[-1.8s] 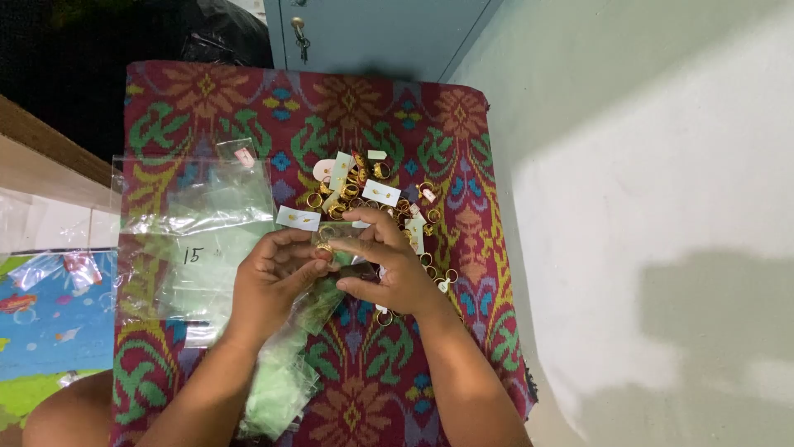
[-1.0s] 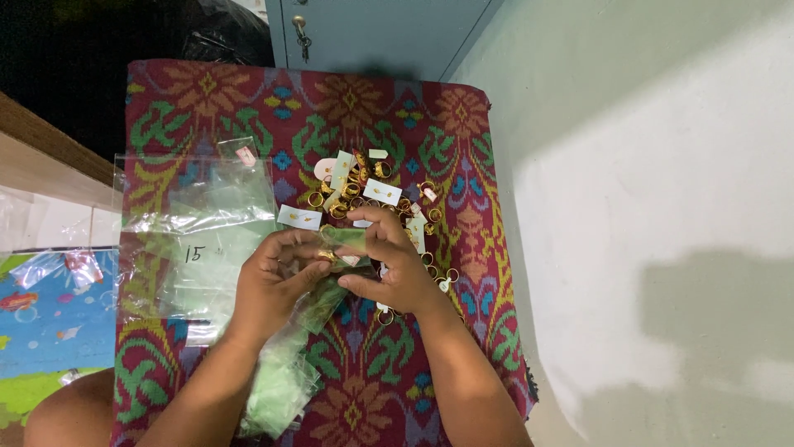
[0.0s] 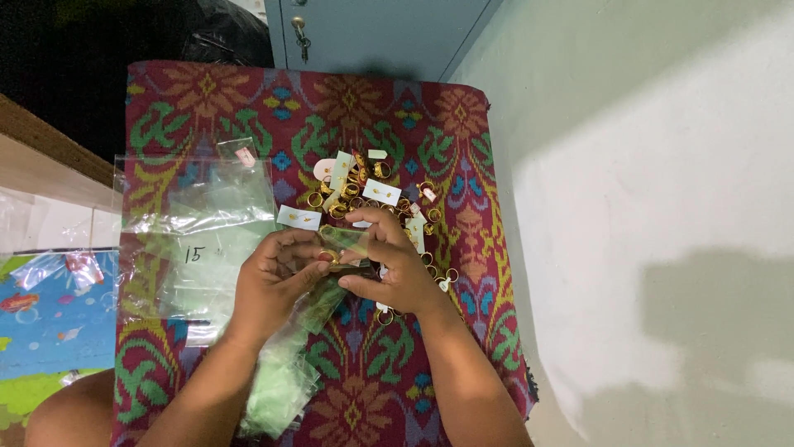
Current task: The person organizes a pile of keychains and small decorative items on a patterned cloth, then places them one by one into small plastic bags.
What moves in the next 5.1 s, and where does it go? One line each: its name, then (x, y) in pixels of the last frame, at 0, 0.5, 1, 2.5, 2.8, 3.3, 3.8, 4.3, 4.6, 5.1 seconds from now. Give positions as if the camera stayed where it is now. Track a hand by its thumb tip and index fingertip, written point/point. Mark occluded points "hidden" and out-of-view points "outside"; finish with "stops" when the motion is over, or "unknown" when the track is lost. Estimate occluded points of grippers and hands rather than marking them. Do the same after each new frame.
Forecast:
right hand: (339, 278)/(335, 250) (334, 286)/(326, 246) (335, 285)/(330, 245) (345, 265)/(356, 245) (348, 264)/(353, 241) (337, 276)/(336, 246) (337, 279)/(333, 246) (335, 284)/(330, 249) (340, 276)/(337, 252) (339, 280)/(337, 253)

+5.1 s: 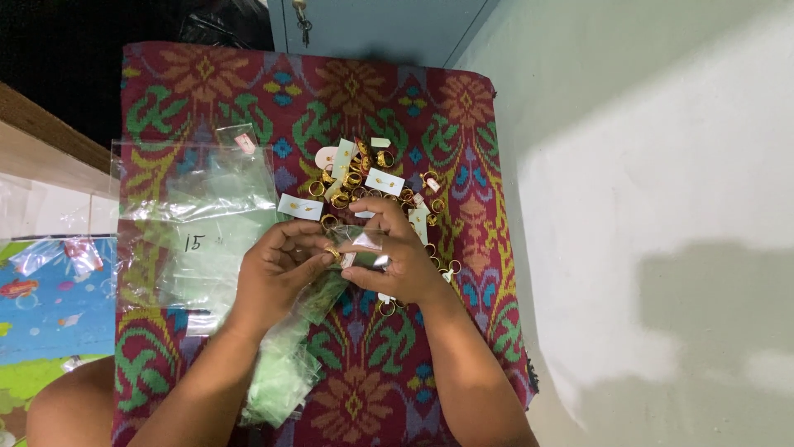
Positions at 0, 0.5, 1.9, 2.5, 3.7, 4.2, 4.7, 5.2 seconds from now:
small clear plastic bag: (354, 245) (354, 245) (353, 246) (332, 237) (344, 233) stops
gold ring with price tag: (334, 252) (333, 253) (331, 256) (321, 244) (311, 239) stops
white earring card: (385, 181) (385, 181) (385, 181) (385, 181) hidden (418, 199) hidden hidden
right hand: (341, 271)/(340, 243) (342, 270)/(340, 247) (337, 279)/(337, 252) (351, 259)/(336, 248) (385, 223)/(372, 209) (411, 203)/(419, 185) (390, 236)/(384, 208) (368, 243)/(379, 209)

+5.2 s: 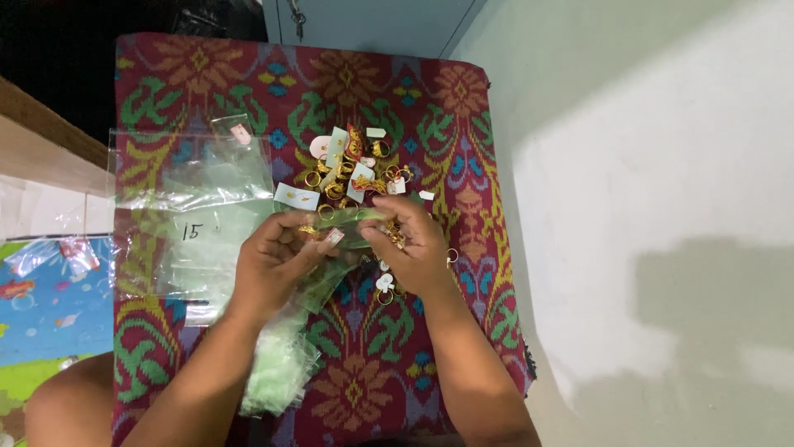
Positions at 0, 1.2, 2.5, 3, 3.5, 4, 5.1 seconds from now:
small clear plastic bag: (346, 226) (430, 115) stops
gold ring with price tag: (311, 231) (438, 141) stops
white earring card: hidden hidden (382, 231) (382, 231) (382, 230) (388, 220) (397, 223)
left hand: (326, 246)/(314, 221) (315, 242)/(309, 203) (317, 238)/(313, 205) (317, 239)/(316, 212) (316, 240)/(316, 215) (318, 245)/(317, 221) (348, 269)/(336, 240)
right hand: (365, 234)/(375, 200) (439, 116)/(478, 76) (405, 244)/(401, 221) (412, 281)/(403, 268) (379, 241)/(376, 219) (392, 205)/(386, 202) (375, 219)/(377, 215)

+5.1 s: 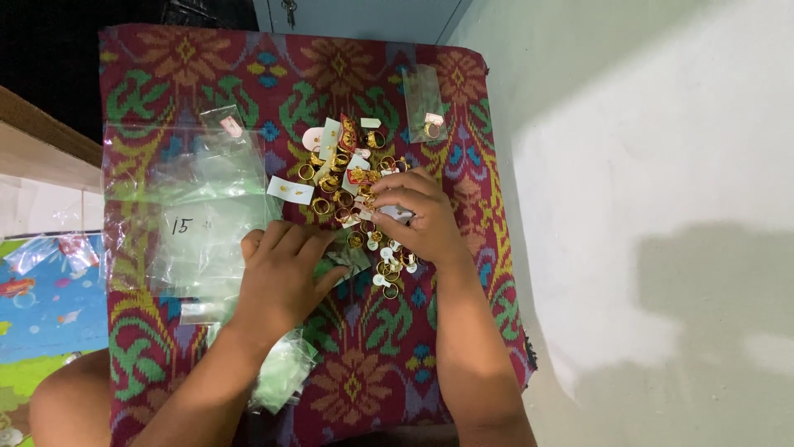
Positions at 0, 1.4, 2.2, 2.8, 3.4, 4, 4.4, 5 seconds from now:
white earring card: (393, 214) (405, 209) (404, 209) (391, 216) (331, 181) hidden hidden hidden
small clear plastic bag: (340, 256) (343, 250) (320, 243) (325, 253) (307, 250) (290, 194) (297, 186) (317, 200)
red card with gold earrings: (347, 134) (347, 134) (347, 134) (347, 134) hidden hidden (384, 201) (369, 191)
pale earring card: (330, 138) (330, 138) (330, 138) (330, 138) (365, 164) (399, 189) hidden hidden
left hand: (345, 261)/(332, 232) (345, 262)/(347, 246) (320, 242)/(305, 223) (298, 250)/(281, 227) (276, 238)/(270, 232) (245, 219)/(265, 235) (265, 212)/(285, 209) (278, 218)/(291, 209)
right hand: (371, 210)/(373, 206) (381, 196)/(378, 198) (381, 195)/(378, 198) (363, 209)/(359, 182) (336, 188)/(316, 170) (390, 189)/(395, 166) (375, 203)/(387, 188) (359, 207)/(369, 208)

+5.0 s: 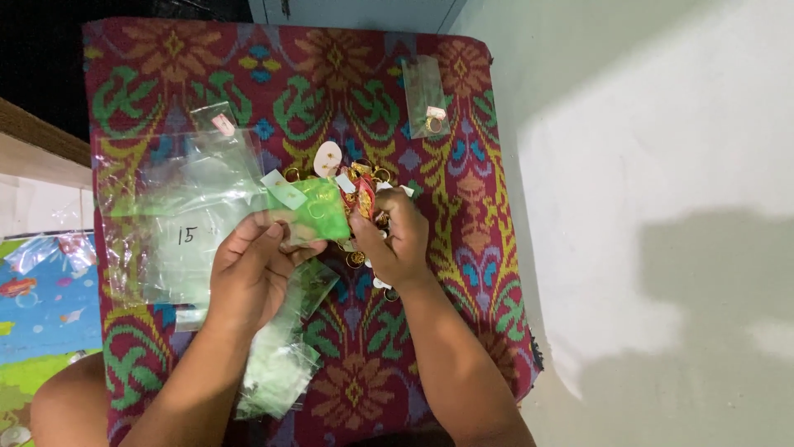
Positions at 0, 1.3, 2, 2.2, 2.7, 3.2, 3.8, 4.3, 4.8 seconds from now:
small clear plastic bag: (310, 210) (304, 231) (293, 247) (284, 246) (269, 245) (264, 238) (263, 239) (267, 248) (279, 250)
red card with gold earrings: (365, 199) (348, 214) (350, 214) (351, 215) (345, 231) (339, 233) (334, 235) (329, 232) (332, 223)
left hand: (271, 227)/(284, 218) (295, 236)/(307, 220) (294, 238)/(306, 221) (287, 239)/(289, 222) (290, 245)/(279, 239) (284, 242)/(271, 244) (291, 243)/(271, 242) (299, 243)/(286, 233) (308, 248)/(303, 238)
right hand: (355, 215)/(365, 216) (339, 220)/(357, 214) (329, 237)/(340, 222) (359, 227)/(367, 214) (360, 231)/(360, 222) (355, 236)/(359, 225) (350, 241)/(355, 231) (337, 239)/(344, 225) (340, 230)/(349, 215)

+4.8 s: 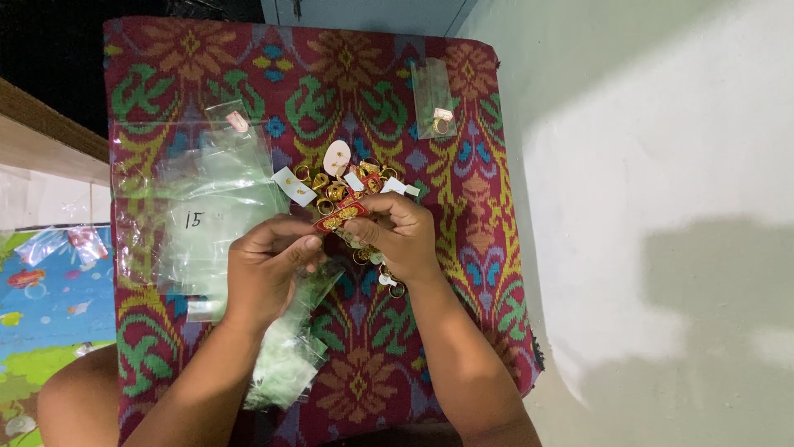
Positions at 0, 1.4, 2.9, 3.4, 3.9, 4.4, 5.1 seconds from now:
small clear plastic bag: (288, 243) (299, 246) (308, 248) (316, 238) (316, 268) (342, 281) (350, 288)
red card with gold earrings: (340, 217) (330, 225) (332, 233) (363, 236) hidden hidden hidden
pale earring card: hidden hidden hidden (355, 224) (351, 220) (342, 242) (332, 246)
large clear bag marked 15: (193, 205) (193, 205) (193, 205) (208, 213) stops
left hand: (317, 241)/(311, 232) (324, 241)/(319, 229) (326, 248)/(327, 239) (285, 259)/(322, 271) (294, 239)/(286, 231) (325, 249)/(326, 234) (319, 245)/(321, 244)
right hand: (348, 224)/(357, 209) (339, 231)/(339, 205) (334, 240)/(345, 214) (368, 202)/(381, 204) (365, 209)/(375, 206) (345, 228)/(346, 218) (341, 245)/(334, 236)

